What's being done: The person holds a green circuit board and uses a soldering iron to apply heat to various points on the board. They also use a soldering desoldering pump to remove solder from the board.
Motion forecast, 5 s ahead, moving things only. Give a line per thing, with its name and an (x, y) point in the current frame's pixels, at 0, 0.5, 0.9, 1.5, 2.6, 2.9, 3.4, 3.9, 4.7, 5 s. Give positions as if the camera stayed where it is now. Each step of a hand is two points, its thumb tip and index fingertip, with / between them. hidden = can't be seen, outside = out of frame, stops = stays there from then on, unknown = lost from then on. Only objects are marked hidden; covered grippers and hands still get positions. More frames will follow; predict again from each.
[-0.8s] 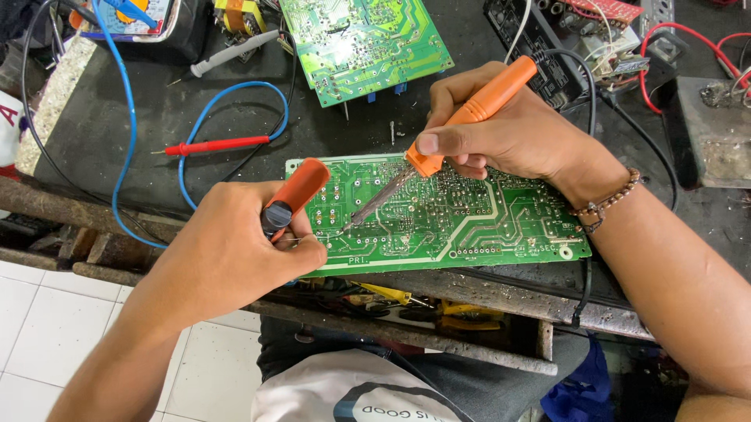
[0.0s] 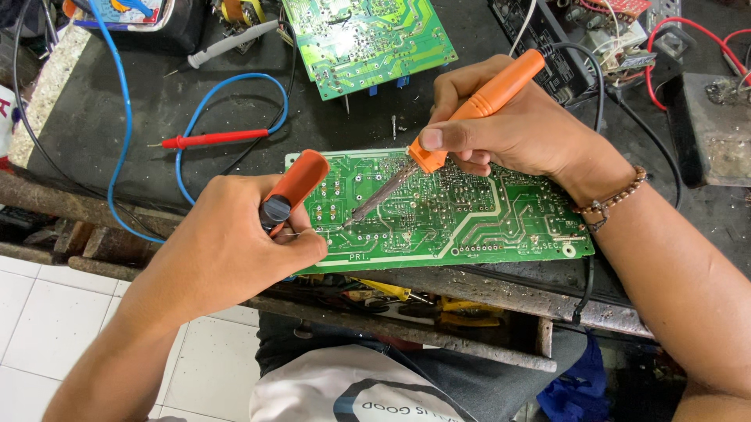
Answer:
orange soldering iron: (446, 134) (444, 136) (446, 138) (444, 138) (436, 143) (439, 147) stops
orange and black desoldering pump: (290, 192) (297, 190) (301, 190) (277, 288) (268, 294) (266, 305) (270, 287) (201, 276) (253, 301) (259, 292)
thin solder wire: (305, 232) (303, 231) (306, 229) (320, 230) (314, 244) (325, 246) hidden hidden (223, 226) (231, 227)
left hand: (310, 241)/(292, 250) (310, 235)/(289, 246) (311, 235)/(299, 242) (281, 227)/(295, 239) (304, 251)/(289, 252) (311, 250)/(301, 249) (291, 246)/(308, 232) (264, 242)/(269, 232) (303, 250)/(312, 246) (300, 234)/(302, 242)
right hand: (422, 142)/(447, 144) (421, 140)/(452, 144) (422, 142)/(451, 146) (421, 144)/(454, 143) (415, 123)/(463, 144) (415, 126)/(463, 147) stops

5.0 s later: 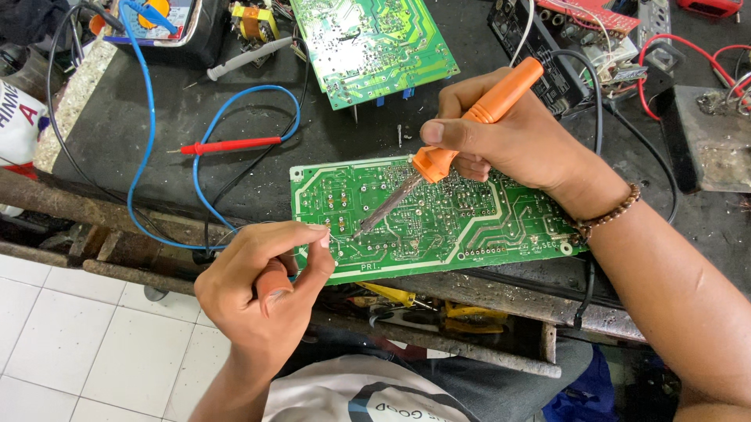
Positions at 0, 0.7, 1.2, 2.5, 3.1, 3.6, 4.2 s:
orange and black desoldering pump: (273, 285) (290, 294) (304, 304) (310, 300) (308, 294) (219, 309) (202, 293)
thin solder wire: (249, 223) (274, 231) (281, 238) (280, 237) (281, 234) (255, 228) (190, 247)
left hand: (312, 232)/(315, 238) (330, 232)/(309, 284) (335, 237)/(315, 275) (342, 236)/(321, 278) (345, 236)/(324, 278) (273, 256)/(254, 292) (222, 255)/(188, 266)
right hand: (421, 133)/(467, 150) (421, 131)/(468, 152) (420, 131)/(467, 152) (421, 134)/(468, 152) (421, 136)/(466, 154) (421, 135)/(463, 152) (425, 135)/(450, 150)

